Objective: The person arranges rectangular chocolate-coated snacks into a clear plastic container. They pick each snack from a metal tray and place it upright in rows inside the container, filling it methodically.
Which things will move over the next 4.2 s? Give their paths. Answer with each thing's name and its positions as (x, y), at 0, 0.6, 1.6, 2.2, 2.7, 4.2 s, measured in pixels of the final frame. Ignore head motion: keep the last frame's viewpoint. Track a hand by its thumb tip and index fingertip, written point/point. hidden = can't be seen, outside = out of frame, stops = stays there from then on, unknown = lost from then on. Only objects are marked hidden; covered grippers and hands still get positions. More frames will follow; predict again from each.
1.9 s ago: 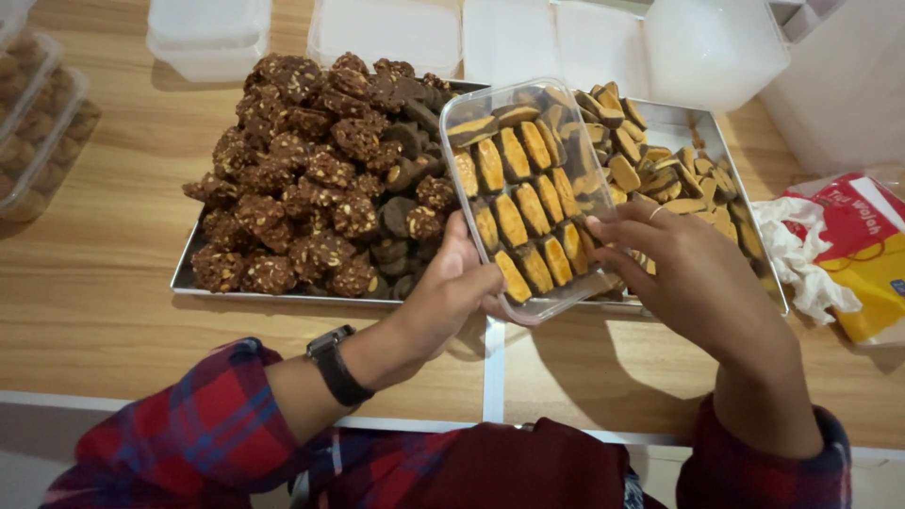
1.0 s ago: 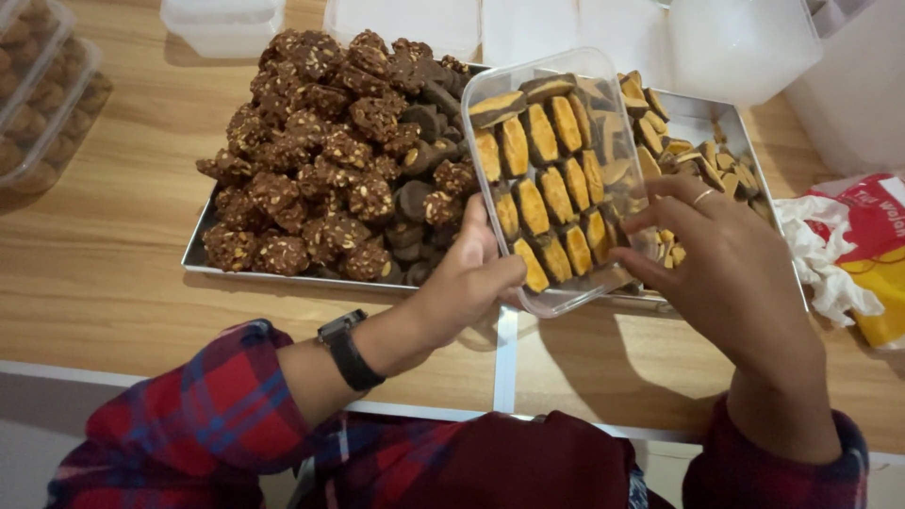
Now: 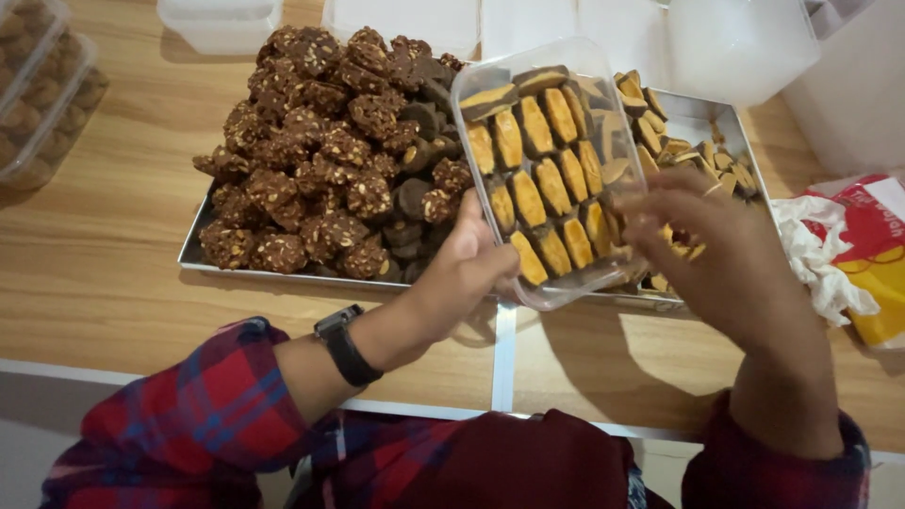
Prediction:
rectangular chocolate-coated yellow snack: (614, 222) (616, 210) hidden (612, 189) (614, 193) hidden
left hand: (524, 249)/(518, 183) (513, 251)/(505, 164) (540, 267)/(516, 183) (527, 248)/(514, 182) (524, 254)/(512, 176) (527, 258)/(512, 179)
right hand: (632, 233)/(617, 209) (604, 234)/(609, 230) (552, 292)/(543, 236) (739, 148)/(742, 138) (594, 266)/(584, 199) (652, 207)/(648, 181)

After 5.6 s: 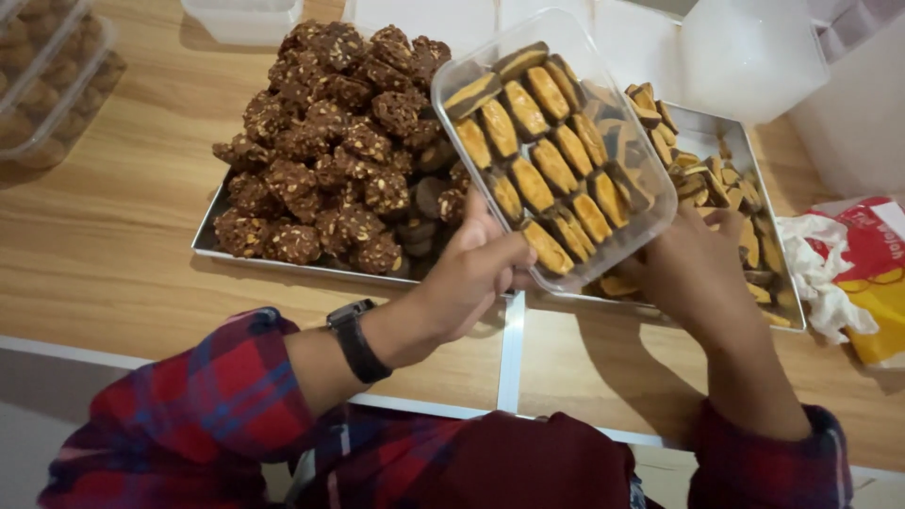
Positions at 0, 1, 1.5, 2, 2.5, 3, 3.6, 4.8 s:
clear plastic container with rows of snacks: (553, 151) (561, 160) (565, 168) (560, 164) (549, 153) (543, 145) (544, 149) (554, 163)
left hand: (535, 249)/(507, 156) (537, 256)/(526, 188) (542, 263)/(530, 190) (542, 259)/(526, 189) (536, 250)/(514, 171) (531, 247)/(512, 172) (528, 249)/(510, 173) (541, 256)/(519, 177)
right hand: (619, 260)/(606, 214) (657, 243)/(659, 219) (604, 253)/(623, 226) (625, 222)/(626, 209) (665, 218)/(662, 213) (580, 251)/(597, 203) (574, 256)/(596, 209) (619, 233)/(623, 208)

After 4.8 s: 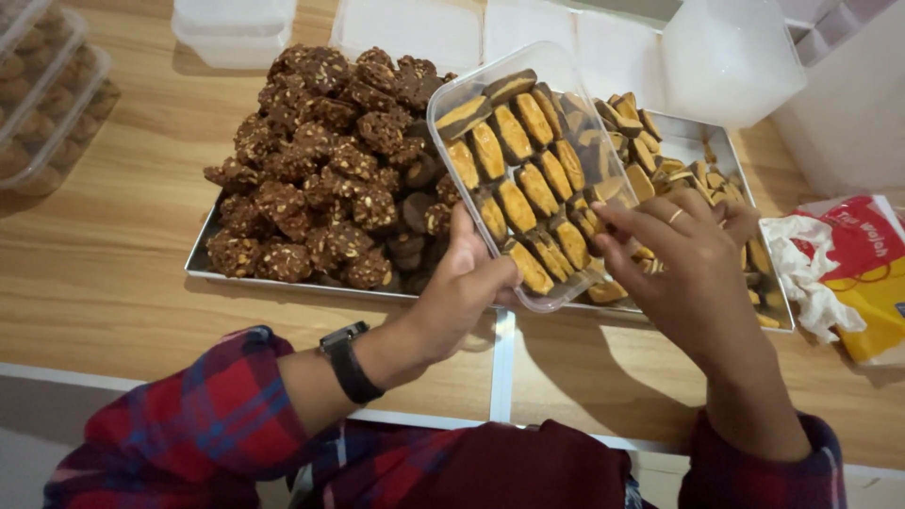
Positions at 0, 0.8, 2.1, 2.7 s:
clear plastic container with rows of snacks: (532, 174) (522, 164) (547, 188) (550, 195)
left hand: (522, 265)/(499, 188) (510, 253)/(488, 176) (520, 274)/(514, 206) (520, 274)/(513, 213)
right hand: (599, 240)/(601, 215) (626, 236)/(627, 227) (619, 216)/(631, 218) (608, 216)/(625, 194)

